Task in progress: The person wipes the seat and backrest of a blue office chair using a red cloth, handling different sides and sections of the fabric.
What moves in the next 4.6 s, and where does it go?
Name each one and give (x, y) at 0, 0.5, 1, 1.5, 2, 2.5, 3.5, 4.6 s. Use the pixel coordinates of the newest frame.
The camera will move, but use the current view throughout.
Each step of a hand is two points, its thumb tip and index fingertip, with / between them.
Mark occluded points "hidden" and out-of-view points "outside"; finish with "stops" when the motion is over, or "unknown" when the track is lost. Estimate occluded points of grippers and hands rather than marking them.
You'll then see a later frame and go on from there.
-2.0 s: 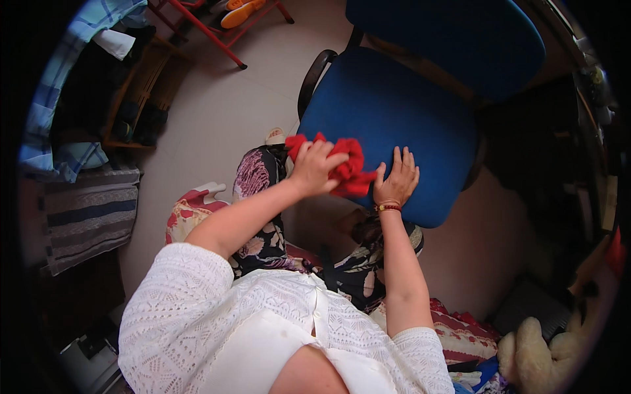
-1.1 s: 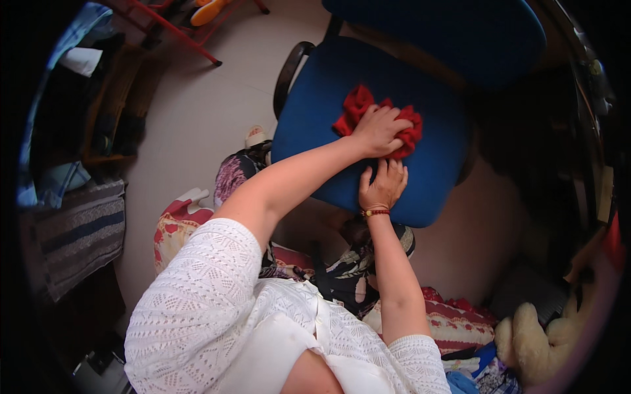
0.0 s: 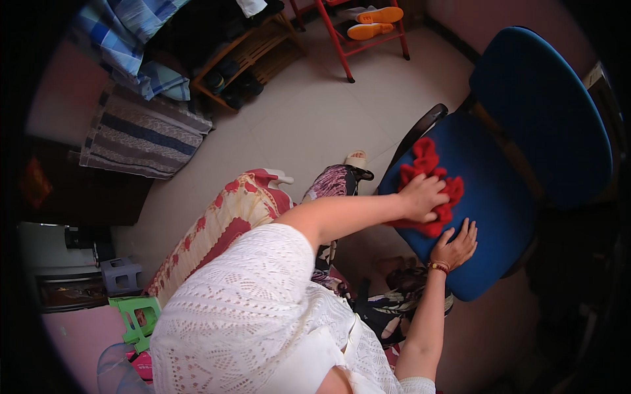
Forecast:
red cloth: (428, 189) (433, 168) (421, 192) (432, 199) (461, 183) (474, 164) (455, 242) (507, 269)
blue office chair: (483, 179) (483, 179) (483, 179) (483, 179) (483, 179) (483, 179) (483, 179) (498, 209)
left hand: (433, 215)/(444, 202) (442, 168)/(453, 164) (429, 217)/(438, 201) (452, 209)/(449, 176) (429, 184)/(437, 166) (424, 189)/(428, 164) (424, 179)/(432, 162) (434, 161)/(426, 150)
right hand: (454, 229)/(468, 219) (454, 230)/(469, 220) (454, 230)/(468, 219) (471, 220)/(481, 211) (427, 202)/(454, 183) (487, 173)/(492, 152) (448, 261)/(465, 252) (520, 275)/(518, 278)

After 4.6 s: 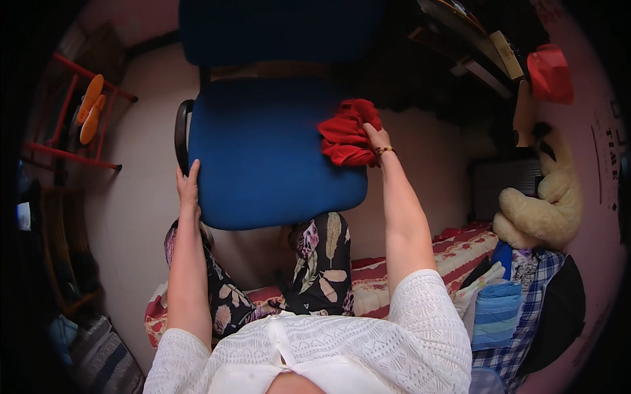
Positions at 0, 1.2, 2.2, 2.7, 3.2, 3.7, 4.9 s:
red cloth: (349, 133) (351, 156) (344, 184) (347, 201) (378, 179) (343, 148) (332, 213)
blue office chair: (271, 123) (292, 140) (364, 150) stops
left hand: (197, 160)/(190, 157) (216, 155)/(206, 151) (305, 222)/(305, 202) (296, 218)/(302, 196) (287, 205)/(290, 182) (257, 186)/(259, 170) (250, 189)/(250, 179)
right hand: (363, 124)/(367, 125) (348, 170)/(368, 159) (329, 215)/(336, 197) (358, 227)/(353, 213) (387, 189)/(399, 178) (374, 148)/(400, 132) (328, 229)/(320, 216)

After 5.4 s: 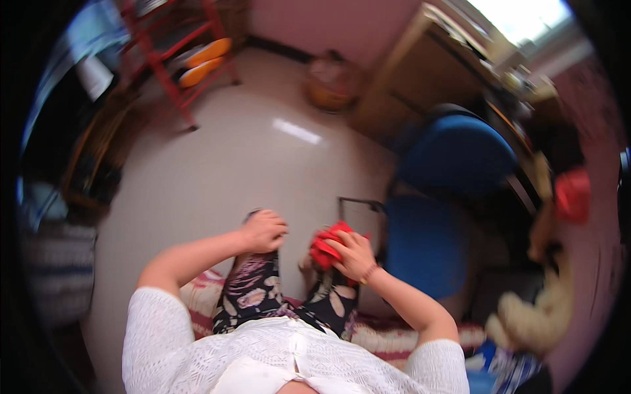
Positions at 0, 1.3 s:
red cloth: (332, 244) (310, 179)
left hand: (280, 242)/(285, 234) (299, 148)/(300, 169)
right hand: (337, 259)/(332, 237) (308, 169)/(314, 165)

